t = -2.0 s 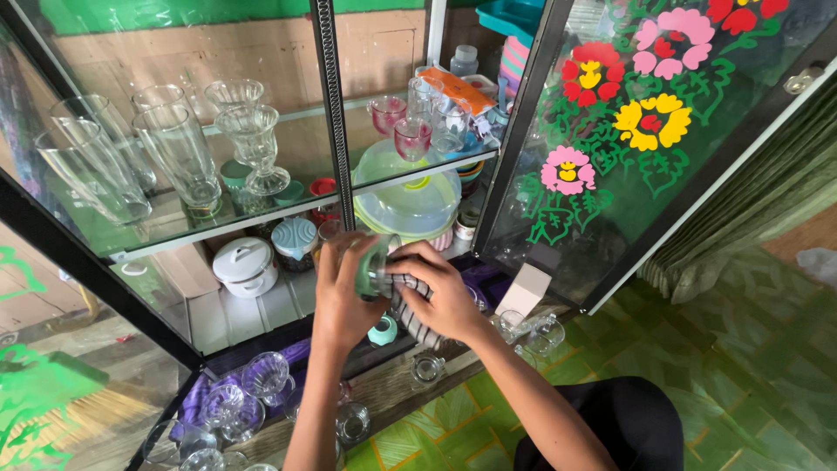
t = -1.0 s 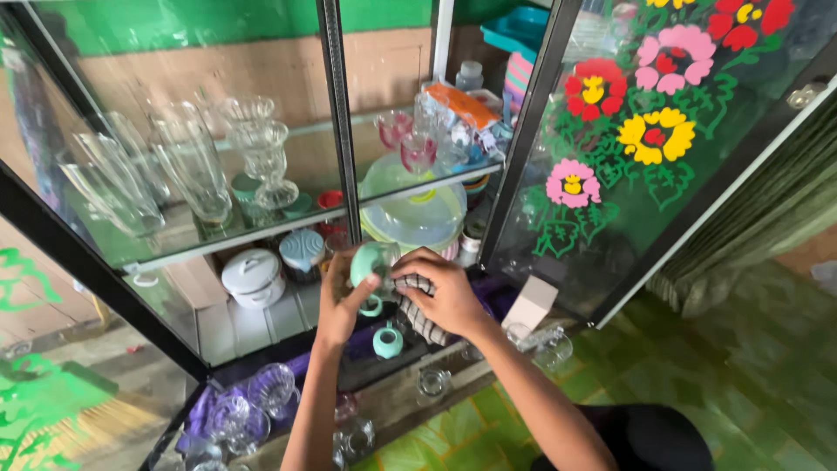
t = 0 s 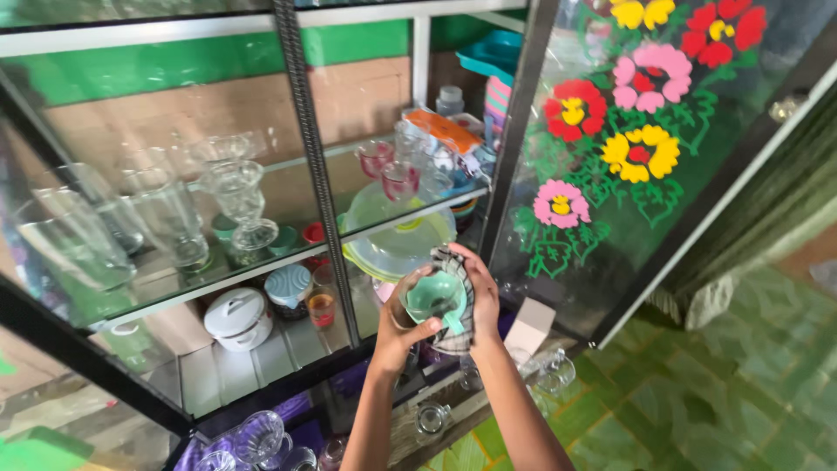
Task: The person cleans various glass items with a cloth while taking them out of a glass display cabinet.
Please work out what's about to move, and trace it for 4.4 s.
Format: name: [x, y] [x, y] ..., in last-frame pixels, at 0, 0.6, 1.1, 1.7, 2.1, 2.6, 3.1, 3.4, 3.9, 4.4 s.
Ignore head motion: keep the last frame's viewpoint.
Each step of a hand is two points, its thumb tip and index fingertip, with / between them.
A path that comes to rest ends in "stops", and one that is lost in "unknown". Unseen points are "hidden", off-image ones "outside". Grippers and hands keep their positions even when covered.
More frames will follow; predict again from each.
glass cup with mint-green holder: [434, 298] [424, 311] [392, 366] [394, 348] [402, 289] [380, 218] [363, 207] stops
gray striped cloth: [456, 304] [447, 348] [435, 388] [468, 418] stops
left hand: [443, 324]/[427, 272] [441, 326]/[408, 301] [416, 371]/[375, 359] [399, 349]/[376, 340] [393, 308]/[369, 291] [372, 262]/[353, 226] [366, 250]/[340, 218] [366, 247]/[341, 214] [375, 252]/[339, 214] [385, 259]/[339, 216]
right hand: [470, 263]/[452, 248] [455, 304]/[448, 295] [432, 367]/[433, 356] [417, 359]/[426, 334] [395, 311]/[419, 266] [376, 248]/[394, 197] [365, 233]/[376, 195] [364, 229]/[379, 194] stops

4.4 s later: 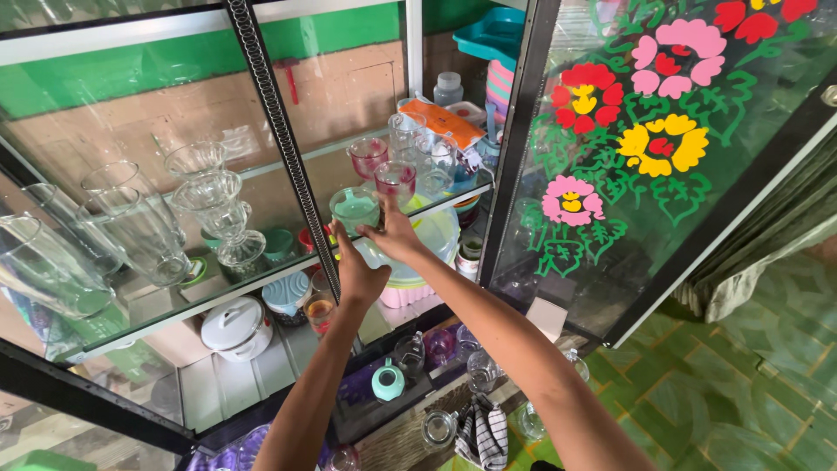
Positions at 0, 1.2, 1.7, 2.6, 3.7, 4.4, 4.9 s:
glass cup with mint-green holder: [354, 211] [345, 204] [338, 198] [329, 183] [333, 193] stops
left hand: [385, 266]/[333, 221] [381, 244]/[353, 213] [371, 237]/[349, 213] [357, 240]/[344, 195] [363, 285]/[366, 249] [453, 430]/[456, 396] [493, 443]/[493, 427]
right hand: [358, 229]/[378, 192] [379, 236]/[371, 209] [373, 237]/[360, 207] [357, 235]/[347, 201] [401, 279]/[384, 251] [491, 404]/[481, 385] [487, 431]/[478, 428]

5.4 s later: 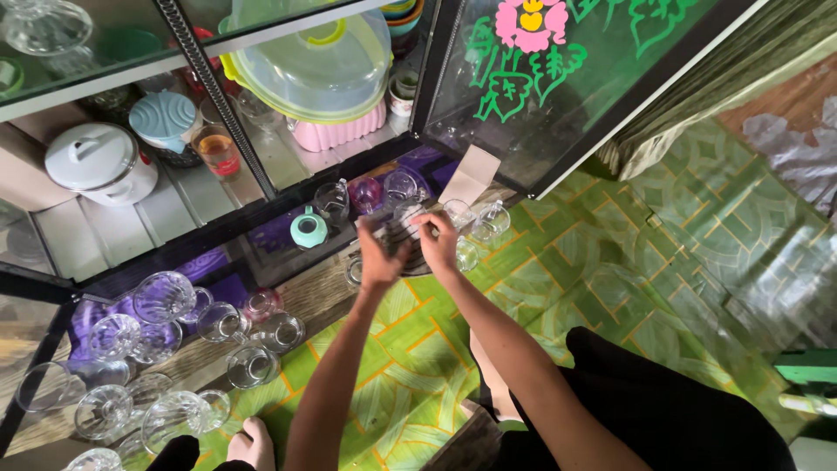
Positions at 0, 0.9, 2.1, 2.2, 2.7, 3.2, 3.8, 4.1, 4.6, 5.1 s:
glass cup with mint-green holder: [309, 230] [309, 230] [308, 219] [307, 223] [310, 245] [287, 215] [311, 118] [314, 98] [336, 101] [363, 116]
gray striped cloth: [400, 239] [358, 232] [335, 223] [336, 225] [331, 229] [338, 189] [319, 86] [331, 61] [383, 81] [408, 98]
left hand: [404, 246]/[374, 219] [348, 230]/[340, 224] [317, 237]/[314, 210] [312, 233]/[311, 206] [316, 262]/[304, 221] [299, 229]/[276, 199] [328, 127]/[325, 84] [313, 106]/[311, 71] [369, 112]/[323, 66] [371, 132]/[368, 76]
right hand: [424, 223]/[417, 222] [376, 226]/[383, 229] [333, 228]/[343, 216] [337, 234]/[344, 220] [330, 238]/[337, 218] [350, 199]/[356, 184] [345, 97]/[339, 61] [347, 112]/[347, 57] [399, 104]/[389, 71] [425, 82]/[412, 64]

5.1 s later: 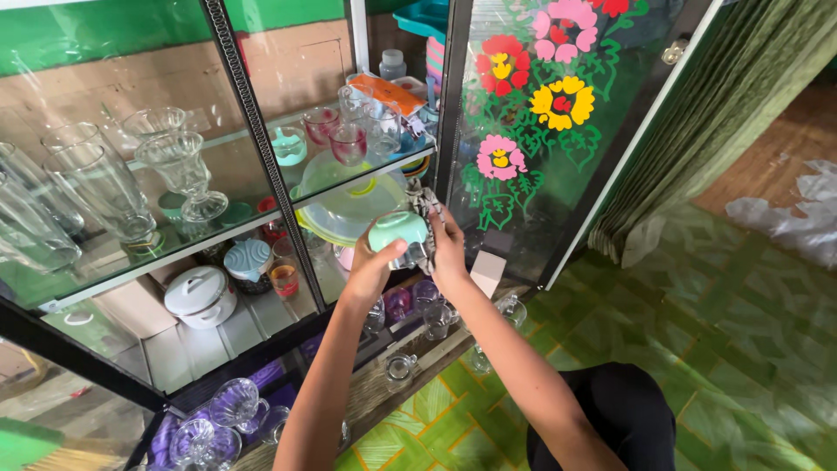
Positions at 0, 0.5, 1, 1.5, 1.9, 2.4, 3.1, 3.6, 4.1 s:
glass cup with mint-green holder: [398, 235] [410, 220] [427, 220] [425, 222] [408, 231] [393, 228] [413, 223] [444, 205] [446, 220]
gray striped cloth: [424, 222] [447, 205] [461, 201] [454, 210] [439, 215] [428, 220] [449, 216] [473, 212] [474, 213]
left hand: [403, 244]/[398, 212] [400, 214]/[406, 206] [428, 225]/[419, 208] [413, 220]/[411, 202] [430, 229]/[407, 211] [399, 218]/[392, 214] [434, 228]/[413, 213] [443, 212]/[444, 203] [425, 197]/[441, 194]
right hand: [434, 211]/[424, 201] [443, 221]/[447, 194] [465, 202]/[471, 190] [459, 215]/[458, 202] [436, 234]/[442, 208] [418, 242]/[431, 209] [446, 230]/[449, 205] [465, 235]/[476, 206] [480, 211]/[478, 200]

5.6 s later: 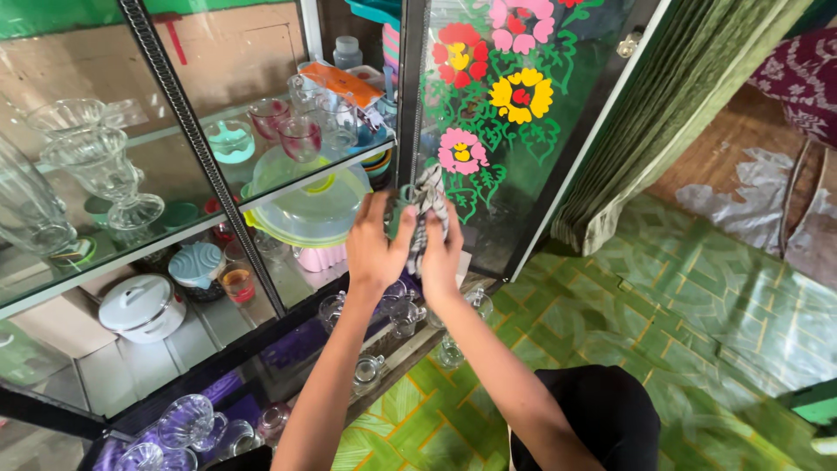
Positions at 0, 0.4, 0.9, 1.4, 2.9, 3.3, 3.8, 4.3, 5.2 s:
glass cup with mint-green holder: [398, 217] [400, 223] [404, 233] [344, 198] [246, 264] [243, 271] [266, 289] [222, 266] [262, 265]
gray striped cloth: [428, 209] [430, 219] [425, 208] [385, 211] [275, 231] [256, 239] [282, 223] [270, 248] [296, 238]
left hand: [410, 209]/[395, 194] [379, 200]/[362, 181] [401, 215]/[398, 188] [339, 211]/[324, 181] [241, 255]/[227, 227] [193, 253]/[218, 228] [256, 261]/[252, 243] [175, 254]/[172, 245] [302, 267]/[235, 240]
right hand: [430, 213]/[430, 196] [435, 226]/[437, 204] [435, 206]/[426, 196] [370, 230]/[384, 200] [270, 241]/[270, 219] [248, 262]/[250, 230] [270, 232]/[274, 206] [255, 258]/[262, 225] [294, 231]/[295, 231]

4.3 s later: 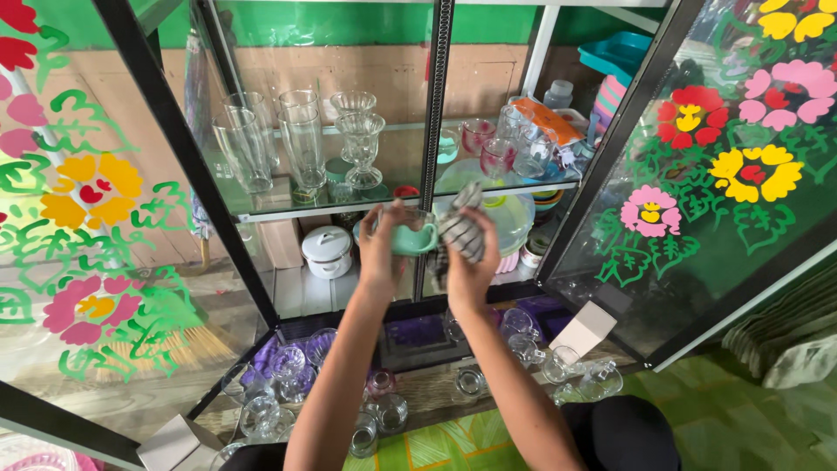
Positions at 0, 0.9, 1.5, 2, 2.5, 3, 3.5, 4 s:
glass cup with mint-green holder: [412, 233] [446, 241] [436, 252] [428, 234] [413, 240] [432, 252] [421, 262] [406, 285]
gray striped cloth: [460, 229] [477, 230] [472, 231] [466, 216] [440, 238] [460, 229] [449, 245] [428, 255]
left hand: [390, 211]/[385, 206] [477, 254]/[434, 215] [392, 227]/[439, 228] [400, 214]/[407, 212] [386, 216]/[397, 221] [396, 212]/[422, 218] [403, 209]/[426, 217] [414, 215]/[408, 212]
right hand: [446, 233]/[462, 209] [478, 225]/[477, 225] [494, 224]/[485, 216] [463, 225]/[473, 205] [425, 250]/[439, 224] [478, 236]/[466, 224] [453, 246]/[445, 221] [426, 262]/[420, 235]

